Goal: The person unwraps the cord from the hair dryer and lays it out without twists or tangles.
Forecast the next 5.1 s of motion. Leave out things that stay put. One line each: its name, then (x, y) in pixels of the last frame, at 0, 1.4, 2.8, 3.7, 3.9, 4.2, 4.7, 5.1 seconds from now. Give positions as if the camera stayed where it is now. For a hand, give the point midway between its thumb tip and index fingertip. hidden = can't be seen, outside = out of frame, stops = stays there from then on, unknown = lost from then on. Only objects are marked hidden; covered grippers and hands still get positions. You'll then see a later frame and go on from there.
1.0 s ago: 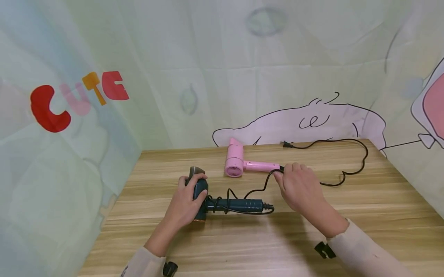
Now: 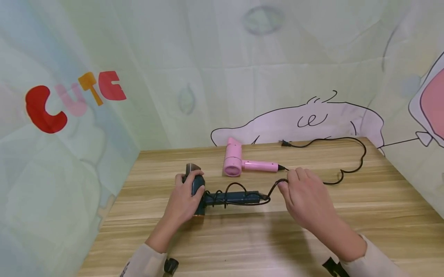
black power cord of the teal hair dryer: (272, 189) (268, 213) (277, 216) (281, 217) (283, 217) (288, 214) (292, 204) (290, 212)
right hand: (277, 187) (287, 195) (316, 206) (330, 214) (334, 211) (345, 209) (357, 202) (350, 200)

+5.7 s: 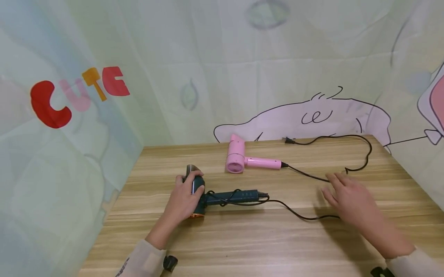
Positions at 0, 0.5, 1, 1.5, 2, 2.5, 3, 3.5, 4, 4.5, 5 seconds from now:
black power cord of the teal hair dryer: (291, 211) (291, 211) (273, 206) (273, 209) (273, 210) (275, 205) (275, 194) (274, 184) (279, 197) (274, 210) (274, 204)
right hand: (314, 181) (271, 191) (270, 203) (273, 209) (267, 213) (270, 209) (271, 198) (271, 189) (273, 200) (271, 214) (270, 208)

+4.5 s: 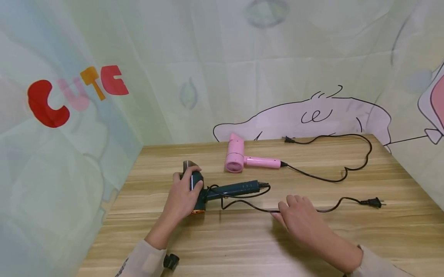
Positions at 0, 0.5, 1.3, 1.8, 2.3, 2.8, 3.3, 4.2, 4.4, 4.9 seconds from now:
black power cord of the teal hair dryer: (272, 211) (272, 204) (274, 187) (271, 178) (272, 178) (272, 189) (272, 204) (274, 202) (274, 198) (275, 184)
right hand: (270, 214) (269, 208) (271, 194) (270, 186) (269, 186) (267, 195) (269, 208) (272, 205) (273, 202) (274, 191)

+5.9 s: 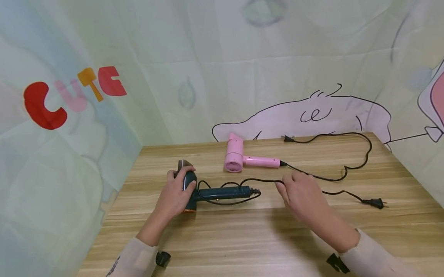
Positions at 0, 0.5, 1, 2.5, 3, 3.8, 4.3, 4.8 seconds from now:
dark teal hair dryer: (205, 194) (204, 192) (201, 190) (191, 186) (189, 186) (189, 187) (187, 188) (183, 188)
black power cord of the teal hair dryer: (274, 181) (277, 194) (279, 204) (278, 232) (279, 234) (281, 234) (287, 237) (294, 248)
left hand: (188, 174) (186, 172) (182, 171) (172, 169) (170, 170) (170, 170) (169, 170) (166, 171)
right hand: (273, 186) (277, 195) (279, 206) (293, 223) (306, 214) (348, 208) (354, 211) (366, 218)

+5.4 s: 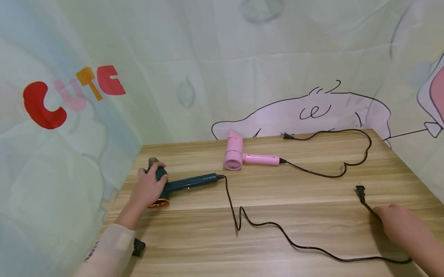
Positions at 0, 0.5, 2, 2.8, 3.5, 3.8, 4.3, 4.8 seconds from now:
black power cord of the teal hair dryer: (302, 247) (306, 239) (305, 253) (303, 252) (298, 248) (307, 263) (325, 249) (327, 241)
right hand: (368, 215) (362, 209) (310, 190) (287, 212) (296, 248) (320, 261) (366, 262) (364, 236)

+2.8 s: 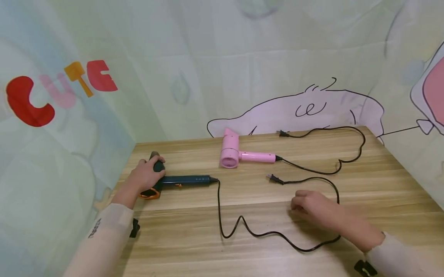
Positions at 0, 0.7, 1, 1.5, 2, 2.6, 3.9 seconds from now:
black power cord of the teal hair dryer: (300, 249) (294, 245) (303, 260) (321, 245) (323, 238) (319, 243) (322, 230)
right hand: (283, 210) (293, 246) (316, 258) (360, 258) (358, 232) (360, 203) (325, 192)

